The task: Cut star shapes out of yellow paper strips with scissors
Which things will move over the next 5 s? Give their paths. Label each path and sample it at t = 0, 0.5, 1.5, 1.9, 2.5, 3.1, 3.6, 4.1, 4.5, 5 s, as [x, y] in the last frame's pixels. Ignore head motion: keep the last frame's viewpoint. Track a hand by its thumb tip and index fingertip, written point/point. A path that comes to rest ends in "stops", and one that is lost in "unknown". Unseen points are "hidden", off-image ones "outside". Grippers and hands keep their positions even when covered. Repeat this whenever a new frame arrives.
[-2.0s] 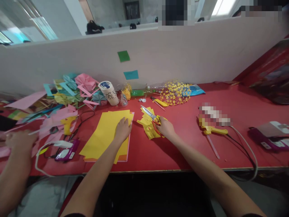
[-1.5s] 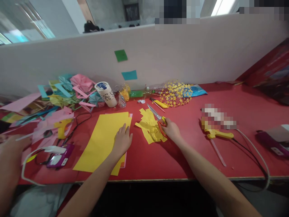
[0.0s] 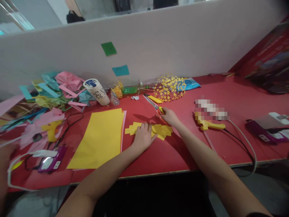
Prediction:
red and yellow handled scissors: [157, 108] [159, 109] [159, 108] [159, 109] [159, 109] [157, 111] [165, 105] [165, 105] [165, 105] [162, 107]
pile of yellow paper strips: [151, 130] [152, 136] [154, 141] [153, 141] [154, 142] [154, 141] [154, 142] [155, 140] [154, 143] [150, 145]
single yellow paper strip: hidden hidden hidden hidden [151, 138] [147, 129] [153, 119] [152, 119] [151, 121] [151, 124]
left hand: [156, 134]/[150, 124] [154, 139]/[153, 129] [155, 150]/[158, 136] [153, 144]/[153, 132] [152, 142]/[152, 138] [153, 130]/[150, 131] [151, 144]/[145, 122] [150, 149]/[153, 131] [150, 144]/[150, 137] [158, 123]/[156, 125]
right hand: [159, 115]/[160, 115] [160, 117]/[161, 116] [161, 116]/[163, 116] [160, 117]/[162, 116] [160, 117]/[163, 116] [153, 120]/[158, 118] [161, 115]/[164, 112] [162, 115]/[165, 112] [161, 114]/[163, 112] [158, 115]/[162, 114]

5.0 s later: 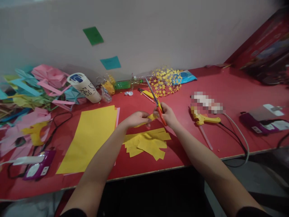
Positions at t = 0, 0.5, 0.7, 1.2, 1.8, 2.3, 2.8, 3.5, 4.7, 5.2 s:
red and yellow handled scissors: [157, 103] [150, 95] [145, 86] [139, 101] [135, 105] [134, 103] [134, 103] [134, 104] [135, 105] [138, 105]
single yellow paper strip: [145, 121] [141, 116] [137, 105] [119, 100] [113, 96] [113, 97] [113, 97] [110, 97] [109, 97] [110, 101]
left hand: [153, 120]/[151, 122] [149, 114]/[146, 117] [142, 103]/[141, 108] [123, 90]/[123, 95] [118, 89]/[117, 94] [117, 88]/[117, 93] [117, 87]/[117, 93] [116, 88]/[115, 94] [115, 90]/[114, 95] [112, 88]/[115, 96]
right hand: [153, 112]/[157, 110] [148, 106]/[154, 104] [142, 96]/[150, 95] [132, 110]/[144, 108] [129, 112]/[143, 115] [129, 110]/[143, 115] [129, 109]/[143, 115] [130, 111]/[143, 115] [132, 113]/[144, 115] [134, 114]/[144, 115]

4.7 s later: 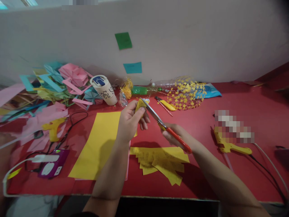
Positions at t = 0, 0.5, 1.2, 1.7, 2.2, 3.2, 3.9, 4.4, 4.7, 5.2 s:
red and yellow handled scissors: [162, 123] [163, 122] [162, 123] [161, 124] [160, 124] [161, 124] [165, 122] [181, 108] [175, 112] [199, 100]
single yellow paper strip: [139, 113] [139, 117] [141, 123] [151, 122] [151, 123] [147, 123] [138, 113] [154, 119] [167, 129] [164, 104]
left hand: [146, 107]/[144, 112] [143, 104]/[144, 112] [142, 106]/[141, 111] [143, 107]/[140, 114] [142, 107]/[140, 114] [142, 107]/[140, 113] [142, 103]/[141, 107] [157, 114]/[154, 118] [169, 125]/[166, 130] [173, 118]/[168, 124]
right hand: [158, 132]/[169, 136] [159, 132]/[169, 134] [160, 134]/[169, 136] [160, 133]/[166, 138] [158, 131]/[165, 138] [156, 133]/[168, 137] [160, 132]/[172, 133] [171, 117]/[177, 122] [171, 126]/[172, 126] [183, 112]/[186, 113]

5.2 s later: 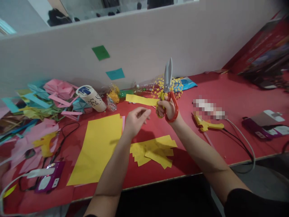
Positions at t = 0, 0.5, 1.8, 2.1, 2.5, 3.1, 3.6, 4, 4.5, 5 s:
red and yellow handled scissors: [167, 92] [157, 95] [146, 112] [144, 112] [145, 112] [146, 113] stops
single yellow paper strip: [142, 100] [134, 104] [105, 103] stops
left hand: [149, 109]/[147, 115] [147, 105]/[147, 113] [122, 101]/[124, 106] [122, 100]/[124, 104] [122, 100]/[124, 104] [122, 101]/[125, 103] [122, 102]/[124, 105] stops
right hand: [158, 103]/[161, 103] [150, 107]/[152, 107] [144, 118]/[154, 123] [142, 119]/[155, 123] [142, 119]/[155, 124] [143, 118]/[154, 125] [143, 122]/[155, 125] stops

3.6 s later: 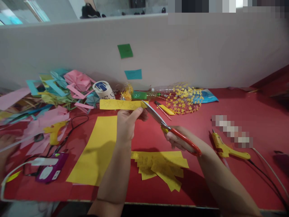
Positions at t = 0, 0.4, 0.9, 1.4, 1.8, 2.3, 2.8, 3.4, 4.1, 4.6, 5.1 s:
single yellow paper strip: [123, 105] [123, 105] [123, 105] [123, 107] [129, 120] [130, 120] [130, 120] [127, 117] [121, 92] [128, 89] [129, 90]
left hand: [143, 108]/[145, 112] [143, 108]/[144, 112] [142, 109]/[145, 113] [142, 109]/[144, 113] [144, 107]/[147, 115] [144, 107]/[147, 115] [143, 106]/[147, 114] [141, 107]/[144, 116] [138, 104]/[139, 108] [139, 108]/[141, 110] [139, 109]/[142, 111]
right hand: [161, 134]/[172, 140] [162, 134]/[173, 139] [162, 134]/[173, 139] [161, 135]/[173, 139] [166, 133]/[169, 140] [162, 131]/[168, 140] [160, 131]/[167, 140] [159, 133]/[169, 139] [160, 135]/[172, 139] [163, 139]/[175, 142] [165, 139]/[176, 142]

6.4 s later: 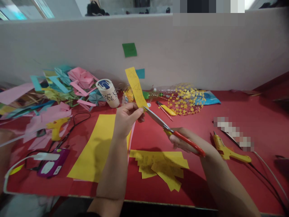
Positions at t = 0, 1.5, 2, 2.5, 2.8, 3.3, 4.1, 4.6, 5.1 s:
single yellow paper strip: [136, 88] [127, 91] [127, 91] [127, 91] [130, 89] [136, 81] [154, 89] [160, 90] [159, 94]
right hand: [166, 136]/[177, 142] [163, 134]/[168, 141] [160, 132]/[169, 140] [159, 133]/[169, 140] [161, 134]/[170, 140] [158, 135]/[169, 140] [163, 139]/[175, 142] [161, 137]/[172, 141] [163, 137]/[175, 141]

